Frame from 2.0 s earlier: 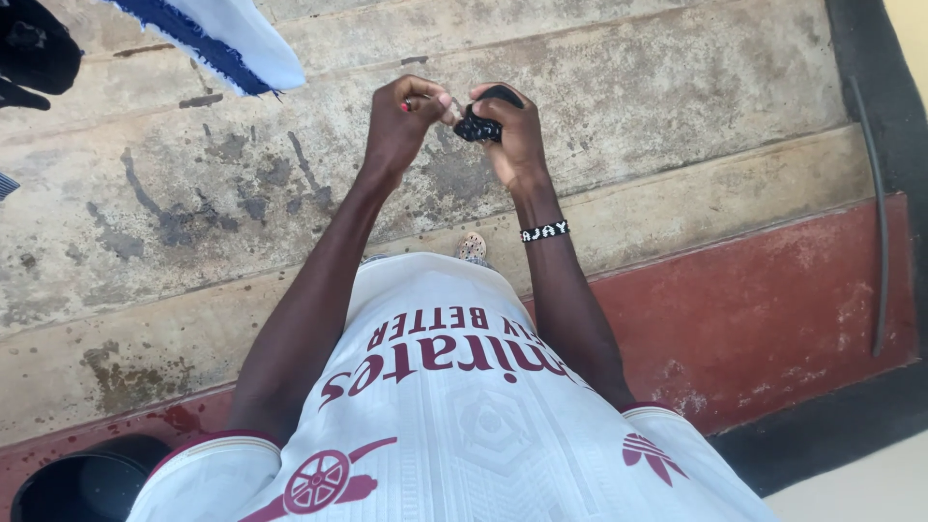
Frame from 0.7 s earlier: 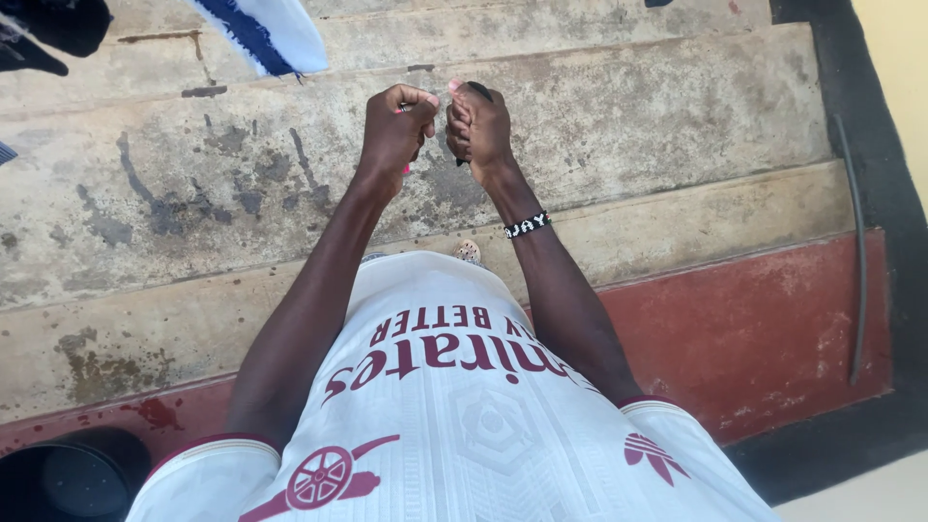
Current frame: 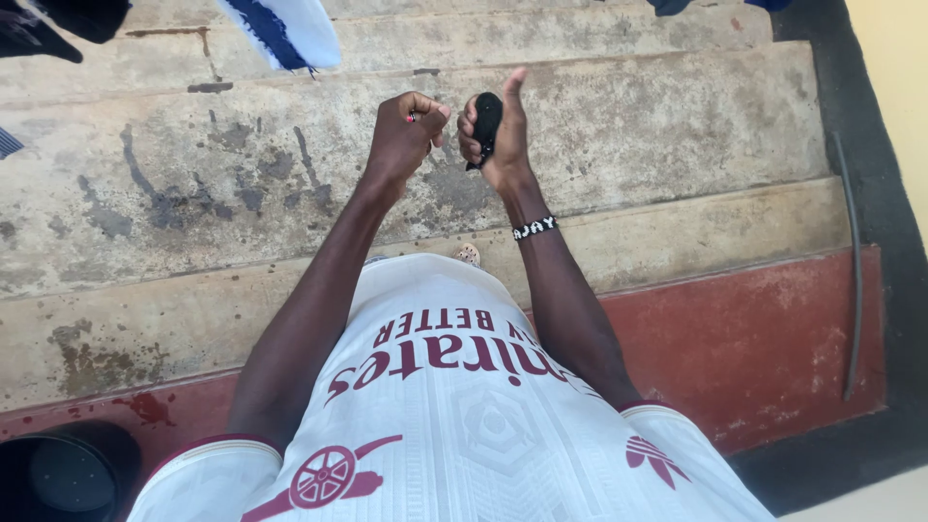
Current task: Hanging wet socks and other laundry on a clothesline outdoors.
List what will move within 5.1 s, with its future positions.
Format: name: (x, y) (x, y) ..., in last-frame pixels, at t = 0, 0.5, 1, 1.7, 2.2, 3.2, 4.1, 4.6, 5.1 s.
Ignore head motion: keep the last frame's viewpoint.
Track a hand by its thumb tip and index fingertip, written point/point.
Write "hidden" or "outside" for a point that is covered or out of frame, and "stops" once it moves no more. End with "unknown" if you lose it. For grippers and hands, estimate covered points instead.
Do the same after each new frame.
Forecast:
black sock with white dots: (486, 122) (487, 116) (485, 147) (477, 150) (481, 143) (493, 134) (449, 195) (450, 176) (433, 148)
left hand: (445, 108)/(443, 116) (454, 121)/(444, 119) (457, 114)/(448, 116) (471, 122)/(459, 117) (425, 86)/(433, 82) (506, 139)/(505, 132) (443, 183)/(434, 175) (454, 190)/(448, 203) (441, 168)/(435, 178)
right hand: (521, 77)/(479, 123) (469, 91)/(466, 67) (489, 73)/(489, 111) (498, 65)/(487, 113) (486, 73)/(478, 122) (479, 174)/(489, 168) (454, 214)/(466, 217) (445, 164)/(458, 161) (428, 126)/(445, 130)

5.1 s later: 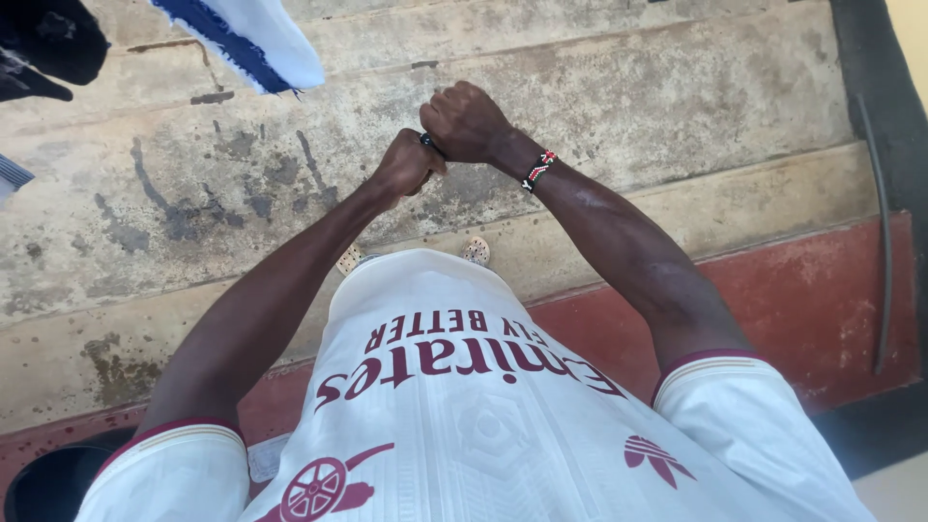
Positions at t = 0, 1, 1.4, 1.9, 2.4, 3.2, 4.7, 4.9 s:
black sock with white dots: (431, 144) (426, 114) (427, 138) (426, 156) (432, 168) (470, 197) (445, 109) (446, 90)
pink clothes peg: hidden hidden (402, 171) (387, 180) (409, 194) hidden (420, 178) (405, 185)
left hand: (440, 163)/(435, 173) (427, 107)/(445, 138) (428, 116)/(428, 110) (443, 144)/(429, 139) (447, 134)/(445, 153) (474, 181)/(464, 175) (408, 95)/(424, 126) (401, 96)/(417, 124)
right hand: (424, 121)/(442, 124) (445, 137)/(446, 121) (427, 155)/(434, 142) (411, 181)/(422, 181) (444, 159)/(454, 158) (454, 231)/(455, 230) (471, 101)/(474, 109) (455, 102)/(467, 104)

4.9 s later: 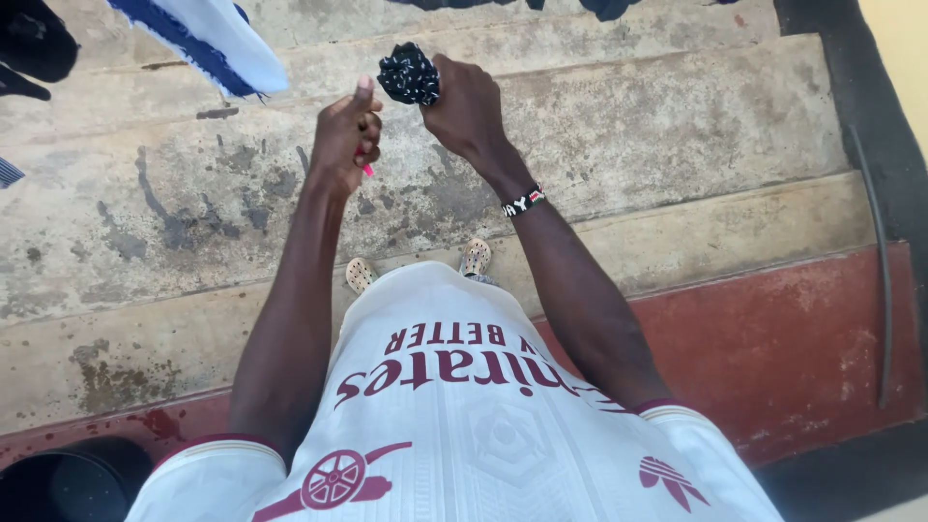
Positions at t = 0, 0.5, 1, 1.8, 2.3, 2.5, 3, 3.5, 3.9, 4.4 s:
black sock with white dots: (409, 75) (404, 107) (424, 124) (439, 144) (457, 141) (458, 152) (427, 163) (433, 155) (435, 145) (458, 150)
left hand: (361, 77)/(380, 109) (408, 101)/(402, 94) (421, 116)/(425, 99) (442, 122)/(428, 120) (461, 155)/(452, 141) (464, 153)/(455, 125) (443, 124)/(416, 159) (420, 102)/(423, 139) (422, 103)/(417, 132) (437, 111)/(435, 118)
right hand: (419, 88)/(431, 90) (436, 137)/(424, 100) (432, 116)/(417, 128) (444, 122)/(430, 117) (451, 178)/(452, 162) (439, 177)/(440, 169) (426, 170)/(441, 185) (420, 152)/(438, 160) (439, 164)/(429, 161) (464, 124)/(440, 120)

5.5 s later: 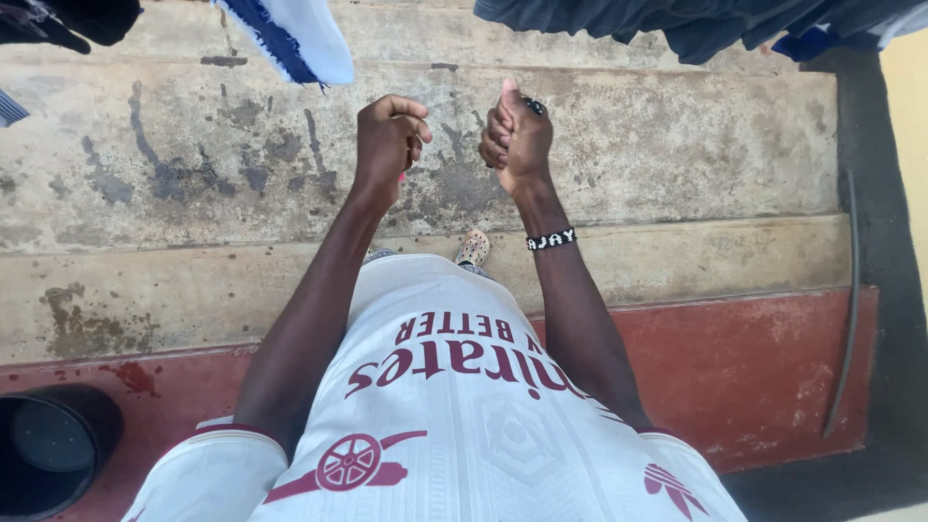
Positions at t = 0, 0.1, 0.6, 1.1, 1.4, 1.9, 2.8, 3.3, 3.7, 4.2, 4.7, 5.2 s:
black sock with white dots: (528, 110) (518, 109) (516, 101) (511, 105) (505, 132) (488, 123) (455, 107) (453, 132) (443, 131) (447, 122) (454, 126) (472, 134)
pink clothes peg: (402, 178) (403, 169) (407, 121) (413, 120) (416, 118) (422, 117) (395, 112) (345, 101) (344, 111) (384, 127) (375, 94) (389, 114)
left hand: (410, 128)/(421, 112) (417, 126)/(432, 111) (426, 137)/(445, 105) (445, 127)/(450, 111) (455, 121)/(454, 110) (473, 116)/(461, 117) (423, 62)/(417, 62) (413, 69)/(375, 105) (394, 60)/(390, 62) (439, 97)/(419, 8) (436, 52)/(444, 66) (530, 246)/(531, 218)
right hand: (517, 80)/(514, 127) (500, 80)/(504, 125) (499, 71)/(500, 120) (492, 74)/(492, 123) (525, 72)/(501, 108) (541, 92)/(483, 55) (505, 194)/(520, 183) (544, 197)/(543, 189) (524, 221)/(523, 210) (450, 158)/(455, 111) (513, 112)/(490, 136) (467, 126)/(453, 92)

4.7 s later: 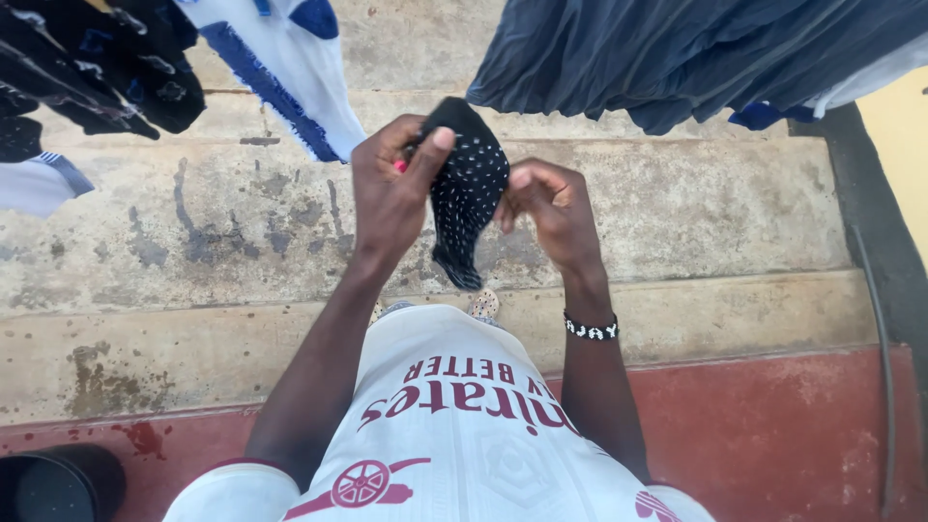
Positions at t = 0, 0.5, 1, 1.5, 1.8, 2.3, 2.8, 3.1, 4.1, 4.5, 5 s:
black sock with white dots: (465, 188) (481, 195) (492, 200) (484, 219) (466, 225) (485, 213) (454, 212) (456, 212) (453, 225) (452, 226) (474, 222)
pink clothes peg: (399, 165) (411, 181) (421, 194) (431, 207) (418, 205) (417, 215) (416, 223) (416, 231) (416, 253) (423, 249) (433, 244)
left hand: (449, 132)/(456, 141) (533, 289)/(534, 264) (488, 210)/(467, 173) (468, 197)/(478, 191) (455, 195)/(465, 194) (472, 196)/(462, 192) (436, 177)/(434, 185) (441, 214)/(436, 201) (440, 216)/(431, 190) (436, 219)/(441, 202) (464, 224)/(466, 199)
right hand: (516, 175)/(497, 195) (477, 188)/(464, 160) (478, 231)/(478, 226) (530, 202)/(507, 185) (483, 228)/(486, 176) (494, 202)/(503, 194) (482, 222)/(486, 199) (493, 208)/(483, 205) (466, 234)/(479, 227) (465, 232)/(457, 237) (493, 227)/(494, 225)

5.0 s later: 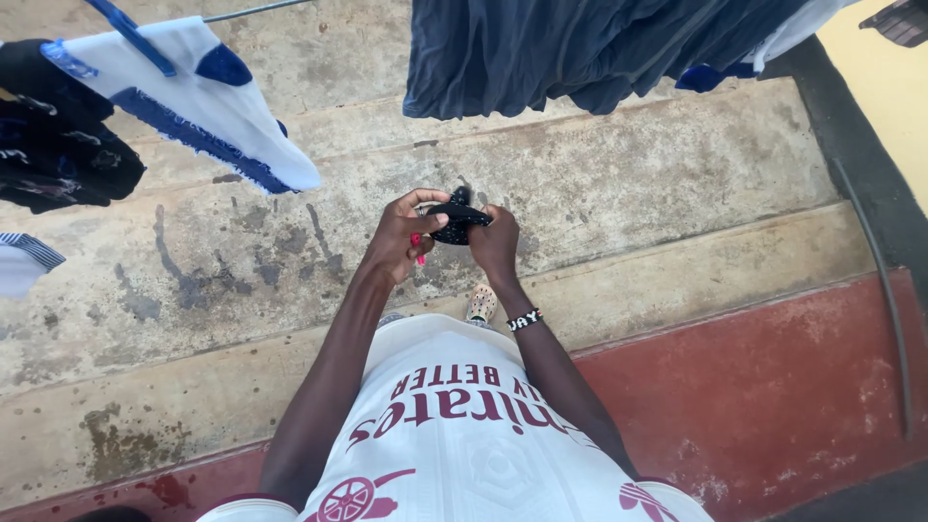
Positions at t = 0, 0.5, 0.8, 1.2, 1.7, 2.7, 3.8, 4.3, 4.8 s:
black sock with white dots: (457, 219) (449, 216) (450, 226) (462, 222) (455, 228) (463, 215) (445, 210) (470, 227) (499, 220)
pink clothes peg: (418, 248) (423, 254) (427, 258) (431, 262) (437, 250) hidden (348, 238) (295, 258) hidden
left hand: (445, 223)/(444, 198) (431, 220)/(430, 194) (435, 228)/(434, 207) (447, 222)/(445, 202) (445, 200)/(446, 191) (446, 224)/(437, 231) (321, 189)/(326, 193) (294, 218)/(289, 227) (473, 262)/(474, 244)
right hand: (478, 220)/(478, 218) (467, 221)/(472, 224) (466, 226)/(467, 219) (478, 223)/(484, 228) (471, 222)/(457, 207) (464, 221)/(456, 205) (528, 200)/(535, 199) (627, 188)/(626, 190) (502, 238)/(497, 190)

